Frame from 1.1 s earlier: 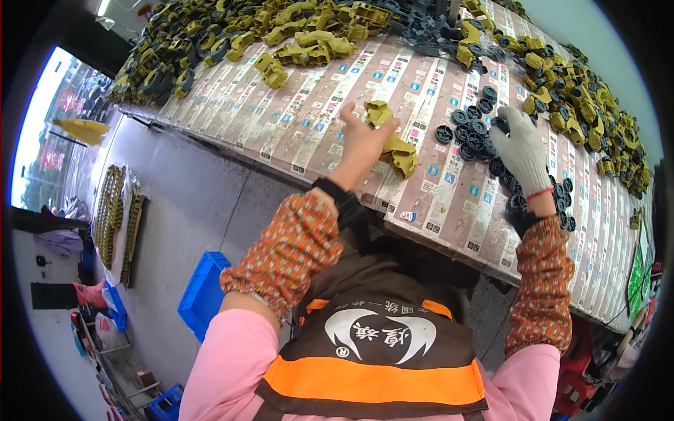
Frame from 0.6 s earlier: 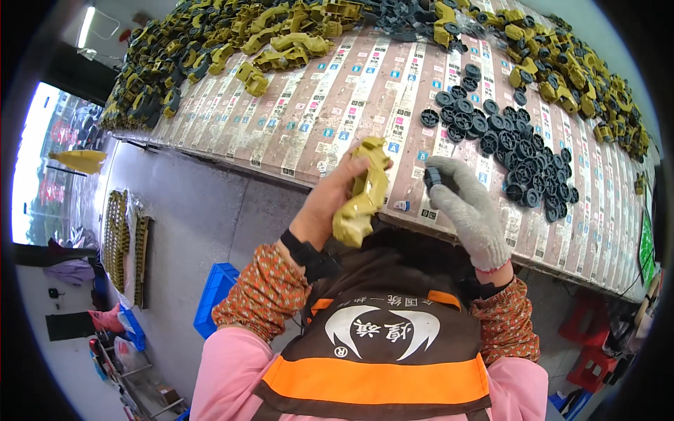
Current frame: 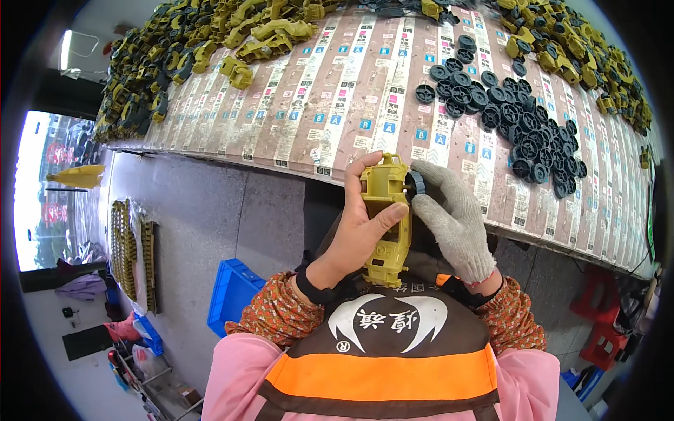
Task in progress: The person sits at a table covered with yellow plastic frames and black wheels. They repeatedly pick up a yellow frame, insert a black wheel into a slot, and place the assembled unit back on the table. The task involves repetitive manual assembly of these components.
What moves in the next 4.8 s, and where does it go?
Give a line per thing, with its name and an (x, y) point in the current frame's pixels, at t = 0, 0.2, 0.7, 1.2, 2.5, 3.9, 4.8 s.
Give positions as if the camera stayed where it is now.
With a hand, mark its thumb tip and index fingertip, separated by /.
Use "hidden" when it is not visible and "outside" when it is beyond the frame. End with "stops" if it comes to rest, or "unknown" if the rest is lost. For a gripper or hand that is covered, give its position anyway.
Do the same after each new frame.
yellow plastic toy car frame: (385, 219) (394, 219) (405, 229) (403, 214) (380, 193) (403, 207) (400, 208)
black plastic wheel: (416, 184) (419, 196) (427, 189) (436, 183) (395, 154) (429, 173) hidden
black plastic wheel: hidden hidden hidden (524, 168) (421, 226) (415, 254) hidden
black plastic wheel: hidden hidden hidden hidden hidden (537, 172) (435, 209)
left hand: (406, 207)/(379, 156) (415, 219)/(386, 164) (423, 242)/(412, 198) (413, 186)/(412, 164) (399, 185)/(370, 154) (405, 186)/(415, 170) (406, 190)/(407, 170)
right hand: (420, 199)/(418, 168) (427, 210)/(423, 174) (430, 233)/(426, 195) (529, 167)/(534, 155) (424, 241)/(427, 213) (535, 174)/(543, 158) (441, 216)/(443, 191)

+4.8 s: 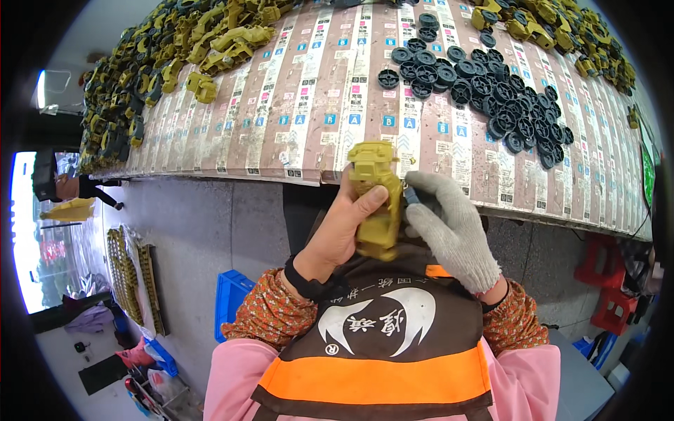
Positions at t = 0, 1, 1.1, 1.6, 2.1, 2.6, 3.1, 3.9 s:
yellow plastic toy car frame: (376, 200) (391, 211) (394, 211) (411, 216) (385, 206) (369, 180) (366, 179) (480, 45)
black plastic wheel: hidden (370, 177) (375, 178) (396, 197) (369, 164) (349, 158) (327, 151) hidden
black plastic wheel: (411, 197) (418, 172) (418, 181) (436, 208) (406, 169) (369, 126) (369, 128) (460, 17)
black plastic wheel: hidden hidden hidden hidden (506, 120) (414, 196) (405, 206) (475, 91)
left hand: (375, 182)/(377, 160) (404, 203)/(371, 152) (408, 208)/(372, 151) (419, 230)/(400, 163) (400, 194)/(376, 153) (368, 159)/(369, 148) (380, 170)/(346, 141) (334, 143)/(322, 113)
right hand: (417, 204)/(417, 177) (427, 191)/(421, 162) (426, 198)/(420, 164) (443, 211)/(432, 185) (515, 123)/(511, 108) (422, 204)/(420, 184) (417, 226)/(408, 199) (496, 77)/(489, 91)

